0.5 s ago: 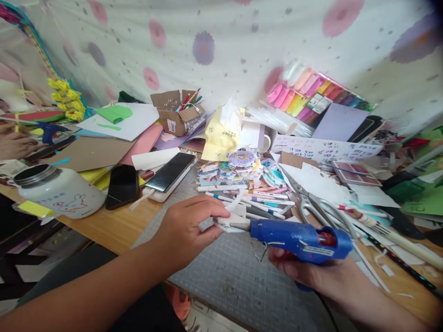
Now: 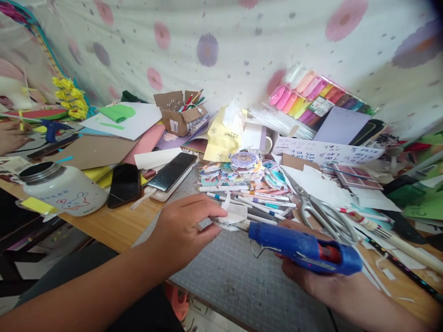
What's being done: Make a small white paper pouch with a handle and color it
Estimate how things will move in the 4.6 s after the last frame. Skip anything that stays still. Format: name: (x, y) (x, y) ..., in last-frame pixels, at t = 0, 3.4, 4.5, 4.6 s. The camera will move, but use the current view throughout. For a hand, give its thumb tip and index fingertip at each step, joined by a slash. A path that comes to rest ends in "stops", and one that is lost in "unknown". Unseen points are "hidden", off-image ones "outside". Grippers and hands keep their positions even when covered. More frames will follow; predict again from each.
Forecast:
small white paper pouch: (230, 217) hidden (244, 232) (242, 231)
blue hot glue gun: (303, 249) outside stops

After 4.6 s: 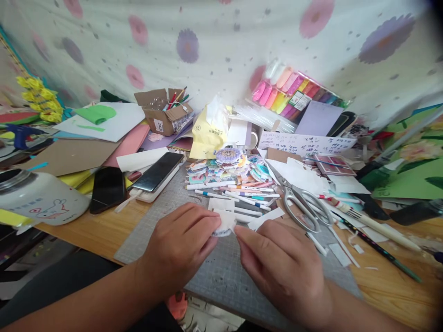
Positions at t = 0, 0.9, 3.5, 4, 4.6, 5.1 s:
small white paper pouch: (224, 223) (217, 217) hidden hidden (194, 192) (165, 185)
left hand: (212, 229)/(222, 225) (204, 218)/(215, 217) unknown
right hand: (243, 242)/(235, 230) (245, 232)/(237, 221) (350, 264)/(330, 250) (355, 210)/(355, 202) (325, 216)/(316, 218) (250, 216)/(242, 214)

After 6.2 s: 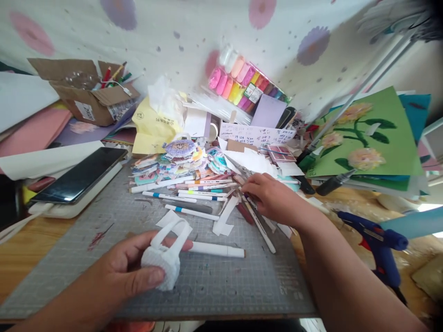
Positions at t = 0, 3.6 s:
small white paper pouch: (162, 264) (170, 275)
left hand: (172, 267)/(183, 240) (173, 295)/(181, 267)
right hand: (255, 200)/(240, 196) (250, 171)/(245, 164)

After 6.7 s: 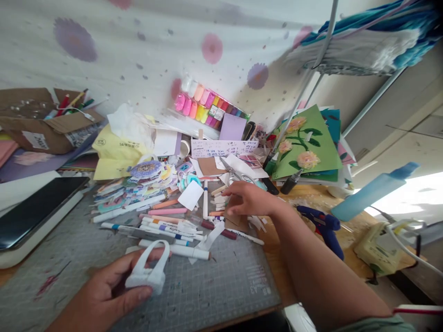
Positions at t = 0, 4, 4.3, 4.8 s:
small white paper pouch: (146, 279) hidden (112, 271) (125, 279)
thin blue paintbrush: hidden hidden (269, 127) (192, 224)
brown cardboard piece: (237, 221) (203, 207) (195, 211) (195, 211)
right hand: (228, 214)/(219, 197) (210, 183)/(205, 190) (253, 158)/(284, 112) (181, 233)/(166, 231)

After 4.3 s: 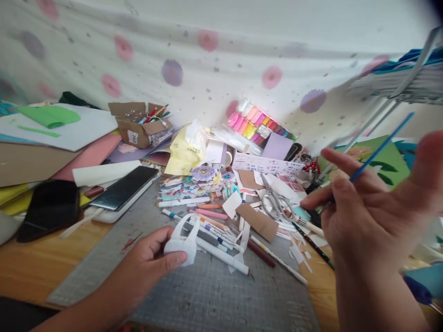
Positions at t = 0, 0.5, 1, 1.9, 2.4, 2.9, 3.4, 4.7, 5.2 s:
small white paper pouch: (181, 248) (189, 258) (194, 267) (171, 237) (194, 263) (198, 274) (205, 296) (197, 287) (202, 280)
thin blue paintbrush: (370, 160) (259, 230) (250, 236) (245, 294) (263, 246) (249, 238) (240, 239) (244, 219) (228, 227)
left hand: (189, 248)/(189, 243) (197, 261)/(194, 255) (202, 268)/(199, 262) (182, 234)/(184, 232) (200, 266)/(196, 268) (206, 278)/(198, 284) (211, 298)/(202, 306) (205, 269)/(203, 286) (206, 271)/(200, 284)
right hand: (337, 184)/(399, 150) (247, 235)/(234, 229) (231, 246)/(220, 254) (230, 287)/(207, 280) (234, 250)/(223, 248) (230, 248)/(223, 255) (221, 257)/(218, 270) (239, 225)/(236, 235) (215, 263)/(223, 259)

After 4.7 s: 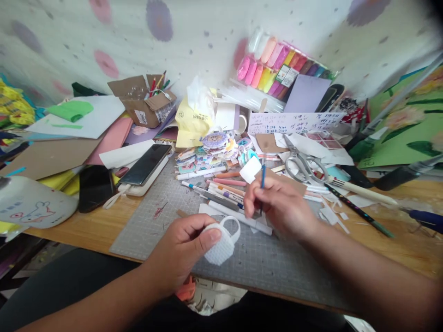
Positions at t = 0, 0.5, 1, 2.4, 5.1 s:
small white paper pouch: (218, 245) (222, 239) (218, 222) (230, 250) (238, 202)
thin blue paintbrush: (263, 181) (244, 191) (244, 188) (231, 211) (254, 175)
left hand: (224, 231)/(224, 244) (226, 232)/(222, 243) (220, 216)/(220, 222) (219, 230)/(222, 240) unknown
right hand: (257, 188)/(255, 198) (233, 225)/(242, 221) (235, 209)/(231, 207) (228, 239)/(233, 239) (238, 187)/(236, 188)

